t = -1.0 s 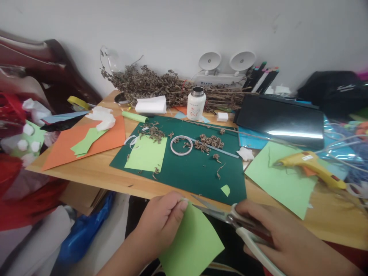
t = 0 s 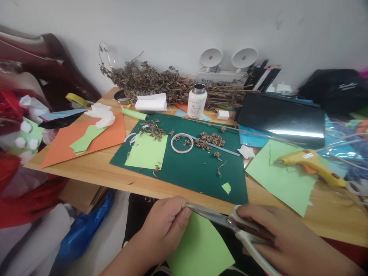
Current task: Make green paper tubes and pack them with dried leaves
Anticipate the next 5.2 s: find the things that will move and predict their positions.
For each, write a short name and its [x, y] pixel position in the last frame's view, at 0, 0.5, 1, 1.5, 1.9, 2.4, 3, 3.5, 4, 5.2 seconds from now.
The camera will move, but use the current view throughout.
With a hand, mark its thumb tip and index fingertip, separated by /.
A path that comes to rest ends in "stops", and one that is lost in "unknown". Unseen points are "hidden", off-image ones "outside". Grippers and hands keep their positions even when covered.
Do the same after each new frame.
white-handled scissors: [235, 225] [238, 229] [237, 225] [239, 207] [234, 216] [232, 215] [233, 215] [234, 211] [240, 199] [236, 211]
green paper sheet with taped edge: [200, 247] [206, 252] [205, 249] [197, 241] [199, 235] [199, 234] [201, 234] [201, 231] [193, 229] [201, 234]
left hand: [188, 207]/[188, 223] [192, 212]/[193, 229] [191, 211]/[190, 229] [187, 200]/[182, 216] [190, 202]/[187, 218] [187, 200]/[186, 214] [188, 202]/[187, 218] [188, 198]/[185, 214] [187, 187]/[181, 203] [190, 198]/[185, 215]
right hand: [249, 237]/[234, 225] [256, 243]/[240, 233] [253, 236]/[237, 229] [243, 222]/[237, 209] [241, 232]/[232, 220] [237, 232]/[231, 220] [242, 230]/[233, 220] [239, 226]/[237, 218] [240, 213]/[240, 208] [242, 220]/[234, 215]

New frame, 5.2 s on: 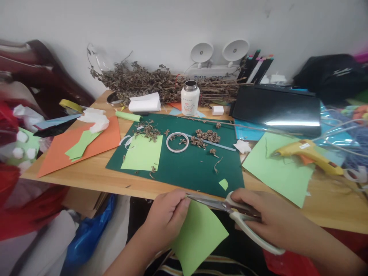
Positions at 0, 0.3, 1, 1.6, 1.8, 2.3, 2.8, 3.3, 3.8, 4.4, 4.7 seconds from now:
white-handled scissors: [230, 209] [231, 209] [228, 205] [249, 158] [245, 158] [247, 154] [244, 158] stops
green paper sheet with taped edge: [197, 234] [197, 236] [194, 234] [184, 220] [182, 217] [178, 187] [163, 157] [170, 163] [175, 169] [182, 182] [179, 177]
left hand: [185, 198]/[181, 216] [186, 200]/[182, 217] [185, 197]/[182, 214] [180, 180]/[177, 189] [179, 178]/[179, 178] [161, 158]/[161, 158] [144, 159]/[140, 154] [143, 165]/[135, 156] [173, 181]/[173, 192] [173, 177]/[168, 188] [167, 175]/[168, 183]
right hand: [239, 217]/[230, 211] [240, 219]/[231, 212] [241, 214]/[234, 212] [248, 169]/[256, 170] [246, 165]/[259, 171] [253, 161]/[259, 167] [253, 162]/[247, 160] [194, 181]/[190, 187] [194, 186]/[196, 198] [282, 131]/[266, 128] [211, 139]/[210, 136]

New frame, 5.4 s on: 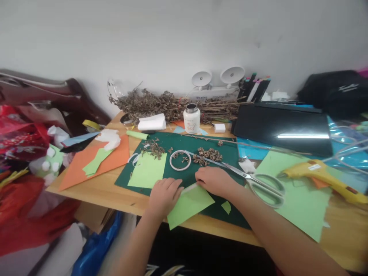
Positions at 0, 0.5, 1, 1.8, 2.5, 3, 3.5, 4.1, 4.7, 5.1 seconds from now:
green paper sheet with taped edge: [189, 204] [186, 204] [187, 209] [209, 194] [210, 200] [212, 209] [211, 205] [207, 198] [207, 199] [208, 193]
left hand: [179, 187]/[179, 182] [155, 220]/[159, 233] [164, 223]/[171, 222] [195, 178]/[191, 186] [192, 181]/[190, 187] [192, 191]/[197, 191] [195, 187]/[195, 188] [189, 177]/[189, 183] [189, 179]/[191, 183] [187, 176]/[190, 180]
right hand: [197, 181]/[200, 183] [188, 193]/[188, 187] [187, 194]/[186, 192] [194, 174]/[195, 177] [191, 179]/[196, 184] [191, 179]/[199, 185] [192, 179]/[197, 185] [193, 178]/[204, 184] [200, 182]/[205, 184] [203, 177]/[203, 182]

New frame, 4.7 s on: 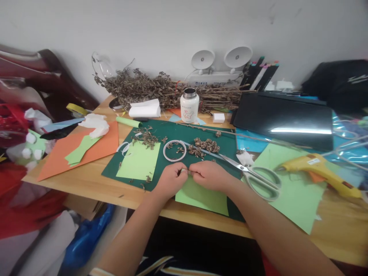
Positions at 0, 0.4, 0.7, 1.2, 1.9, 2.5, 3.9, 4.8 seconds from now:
green paper sheet with taped edge: [202, 192] [203, 187] [198, 179] [198, 176] [199, 181] [202, 200] stops
left hand: [184, 172]/[186, 176] [182, 169]/[185, 173] [178, 164]/[180, 169] [178, 164]/[181, 169] [178, 165]/[179, 171] [185, 172]/[187, 171] [184, 170]/[186, 175] [186, 171]/[187, 175]
right hand: [196, 175]/[201, 178] [199, 170]/[199, 175] [197, 162]/[192, 166] [196, 159]/[192, 162] [196, 164]/[188, 167] [190, 168]/[192, 171] [187, 171]/[191, 165] [187, 170]/[195, 169]

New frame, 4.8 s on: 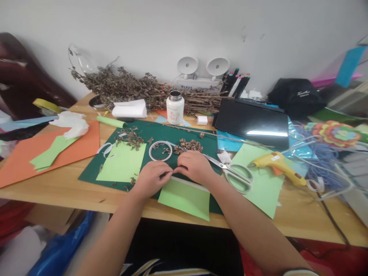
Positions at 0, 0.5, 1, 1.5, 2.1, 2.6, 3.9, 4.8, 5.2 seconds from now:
left hand: [170, 171]/[171, 175] [169, 171]/[171, 176] [173, 172]/[177, 168] [155, 162]/[170, 157] [147, 163]/[167, 155] [151, 165]/[159, 156] [168, 180]/[161, 191] [168, 179]/[158, 189] [169, 179]/[162, 189]
right hand: [171, 170]/[179, 168] [171, 171]/[178, 168] [178, 162]/[177, 166] [181, 163]/[173, 165] [179, 161]/[174, 163] [171, 169]/[179, 171] [166, 176]/[167, 180] stops

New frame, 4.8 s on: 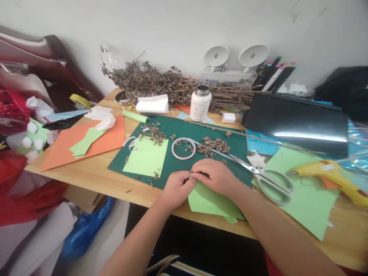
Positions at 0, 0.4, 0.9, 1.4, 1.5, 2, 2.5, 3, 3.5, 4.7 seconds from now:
green paper sheet with taped edge: [213, 199] [212, 200] [210, 200] [210, 205] [209, 205] [208, 208] [206, 207] [206, 206] [208, 201] [206, 204]
left hand: [194, 177]/[184, 186] [195, 178]/[187, 186] [195, 177]/[188, 186] [195, 178]/[189, 186] [195, 178]/[188, 186] [195, 179]/[187, 186] [193, 180]/[184, 189] [192, 179]/[184, 189] [194, 178]/[192, 188] [194, 179]/[192, 188]

